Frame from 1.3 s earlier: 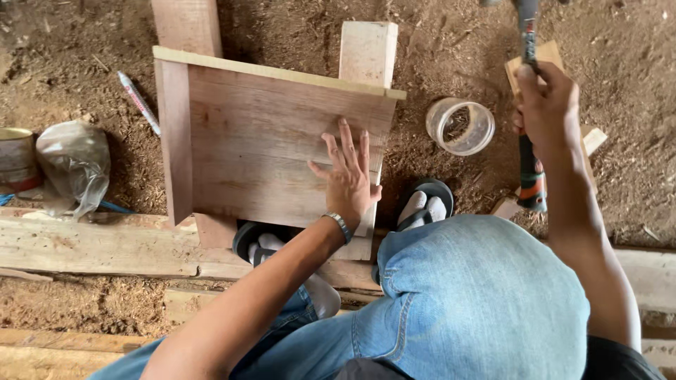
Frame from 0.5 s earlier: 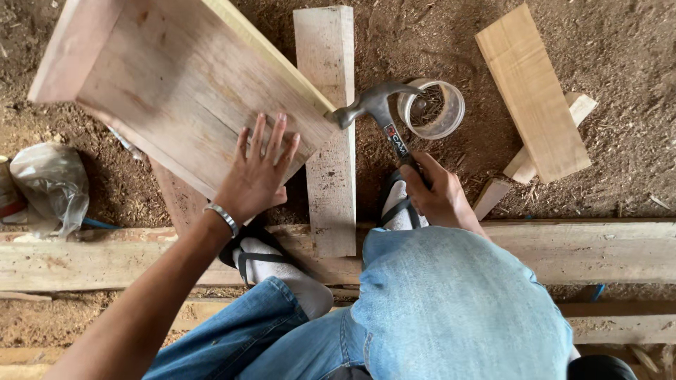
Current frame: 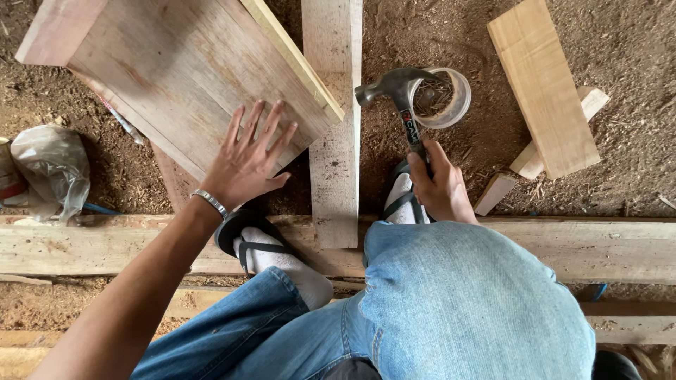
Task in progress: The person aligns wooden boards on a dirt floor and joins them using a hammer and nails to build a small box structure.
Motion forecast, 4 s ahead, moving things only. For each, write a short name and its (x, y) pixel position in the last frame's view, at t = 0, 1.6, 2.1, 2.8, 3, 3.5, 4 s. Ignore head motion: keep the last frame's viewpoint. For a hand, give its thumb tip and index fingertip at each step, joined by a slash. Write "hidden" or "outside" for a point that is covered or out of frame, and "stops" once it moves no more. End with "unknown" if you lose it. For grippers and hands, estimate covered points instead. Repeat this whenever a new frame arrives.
claw hammer with black and orange handle: (413, 139) (422, 123) stops
wide wooden panel with attached side board: (195, 74) hidden (192, 99) (210, 104) (213, 109) stops
narrow yellowish wooden plank: (283, 44) hidden outside (212, 15) (244, 12) (272, 3) outside
right hand: (414, 156)/(413, 158) (401, 105)/(414, 97) (275, 40)/(269, 8) (271, 42)/(264, 22) (264, 26)/(262, 13) (286, 15)/(286, 4) (320, 16)/outside

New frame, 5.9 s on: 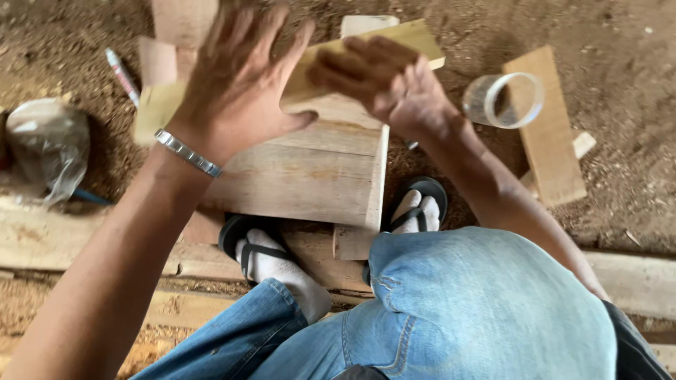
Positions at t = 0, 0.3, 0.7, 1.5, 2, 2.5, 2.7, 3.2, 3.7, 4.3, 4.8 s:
wide wooden panel with attached side board: (280, 153) (280, 153) (280, 153) (280, 153) (280, 153) (280, 153) (280, 153) (280, 153) (280, 153) (279, 127) (277, 123)
narrow yellowish wooden plank: (296, 79) (329, 88) (310, 99) (286, 63) (289, 36) (278, 37) (277, 34) (285, 37) (281, 38) (276, 34) (276, 29)
left hand: (304, 120)/(296, 24) (340, 131)/(337, 42) (331, 130)/(344, 51) (310, 81)/(307, 67) (305, 39)/(311, 40) (329, 54)/(315, 46) (335, 58)/(334, 43) (337, 55)/(342, 41) (345, 56)/(340, 42) (341, 52)/(333, 40) (338, 50)/(336, 31)
right hand: (335, 74)/(318, 67) (432, 119)/(444, 100) (455, 77)/(470, 54) (425, 76)/(422, 55) (416, 63)/(414, 51) (404, 62)/(405, 50) (405, 69)/(405, 54) (403, 73)/(404, 58) (381, 179)/(407, 136) (348, 252)/(328, 234) (348, 223)/(334, 190)

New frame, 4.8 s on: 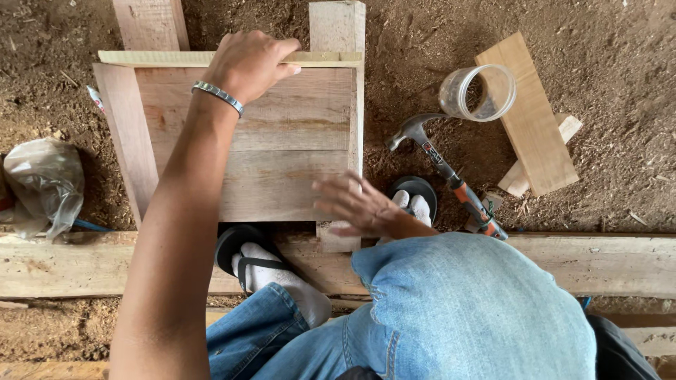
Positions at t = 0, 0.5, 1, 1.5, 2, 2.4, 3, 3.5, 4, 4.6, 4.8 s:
claw hammer with black and orange handle: (446, 171) (446, 171) (446, 171) (446, 171) (446, 171) (446, 171) (446, 171) (441, 179) (431, 171) (426, 167) (424, 164)
narrow yellowish wooden plank: (232, 59) (224, 55) (234, 60) (229, 49) (246, 50) (231, 51) (236, 47) (233, 61) (229, 53) (214, 54) (209, 49)
left hand: (294, 69)/(291, 52) (290, 66)/(282, 53) (290, 66)/(284, 58) (295, 61)/(287, 47) (294, 63)/(284, 44) (287, 66)/(281, 48) (333, 80)/(332, 56) (335, 81)/(330, 61) (346, 79)/(331, 58) (323, 66)/(311, 65) (322, 71)/(313, 68)
right hand: (334, 233)/(316, 202) (332, 228)/(312, 192) (334, 180)/(329, 149) (359, 97)/(361, 80) (352, 101)/(363, 84) (368, 128)/(376, 115) (401, 150)/(411, 136) (426, 174)/(440, 164) (421, 170)/(431, 164) (419, 174)/(432, 170) (418, 174)/(431, 171)

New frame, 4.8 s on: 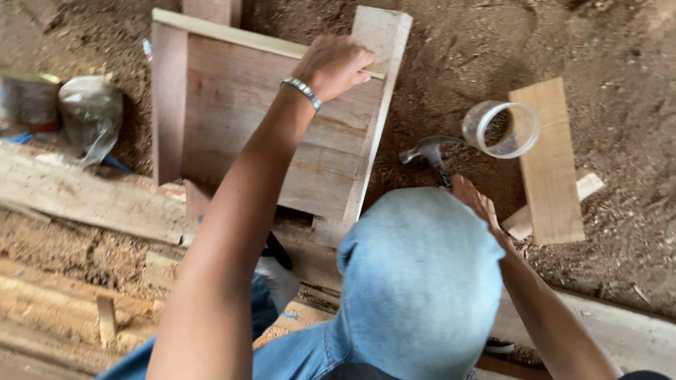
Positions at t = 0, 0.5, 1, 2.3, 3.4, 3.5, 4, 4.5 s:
claw hammer with black and orange handle: (448, 182) (462, 166) (502, 77) (493, 83) (495, 52) (501, 61) (489, 61) (490, 47)
narrow yellowish wooden plank: (269, 44) (282, 52) (291, 49) (294, 45) (287, 52) stops
left hand: (365, 77)/(357, 74) (369, 82)/(367, 70) (372, 79)/(365, 76) (372, 80)/(373, 74) (366, 78)/(360, 81) stops
right hand: (440, 190)/(454, 190) (453, 162)/(457, 163) (490, 73)/(491, 81) (466, 67)/(465, 82) (449, 46)/(455, 57) (448, 49)/(457, 61) (445, 47)/(452, 62) (444, 45)/(450, 59)

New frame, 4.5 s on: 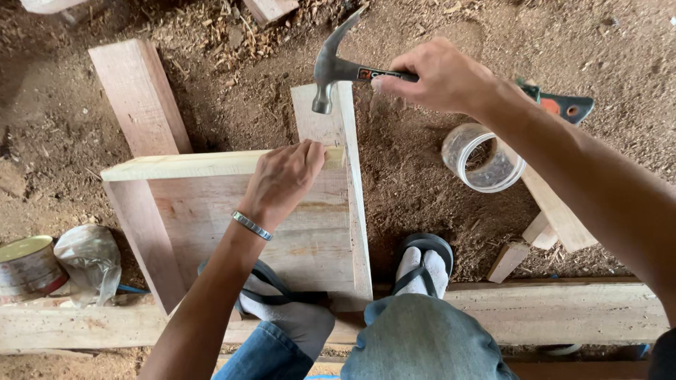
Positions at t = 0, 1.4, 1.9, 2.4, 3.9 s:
claw hammer with black and orange handle: (433, 83) (466, 74) (463, 46) (427, 163) (365, 181)
narrow yellowish wooden plank: (224, 165) (213, 146) (196, 143) hidden (248, 266)
left hand: (315, 153)/(312, 158) (322, 141)/(306, 135) (269, 122)/(252, 102) unknown
right hand: (381, 101)/(396, 104) (435, 76)/(454, 78) (434, 52)/(452, 48) (383, 157)/(402, 145) (343, 192)/(364, 180)

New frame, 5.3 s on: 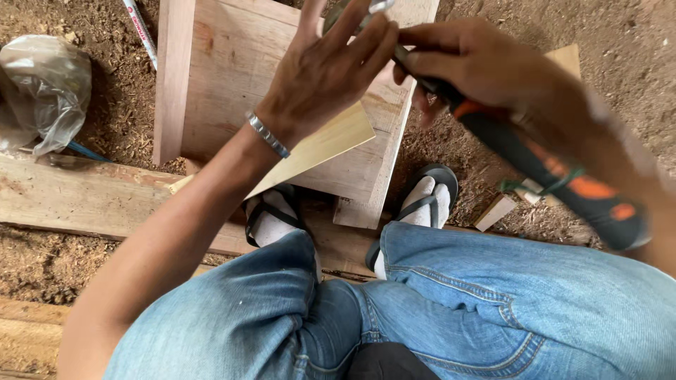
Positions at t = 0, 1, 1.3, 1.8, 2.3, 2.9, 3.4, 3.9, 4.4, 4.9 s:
claw hammer with black and orange handle: (475, 116) (442, 58) (428, 48) (395, 31) (432, 30) (415, 32) (406, 42) (431, 29) (494, 112) (520, 212)
narrow yellowish wooden plank: (301, 148) (288, 132) (291, 132) (291, 135) (283, 138) (286, 140) (273, 133) (276, 137) (269, 132) (282, 124)
left hand: (370, 65)/(380, 32) (361, 133)/(339, 81) (369, 131)/(345, 75) (368, 131)/(343, 76) (362, 126)/(338, 76) (353, 101)/(342, 75) (311, 64)/(307, 12) (314, 61)/(309, 13) (312, 62)/(305, 13) (332, 66)/(325, 41)
right hand: (414, 66)/(396, 54) (446, 7)/(452, 35) outside/(432, 22) outside (408, 36)/(397, 26) (396, 35)/(389, 31) (372, 58)/(372, 58) (401, 48)/(391, 41) (536, 160)/(572, 155) (494, 210)/(510, 202)

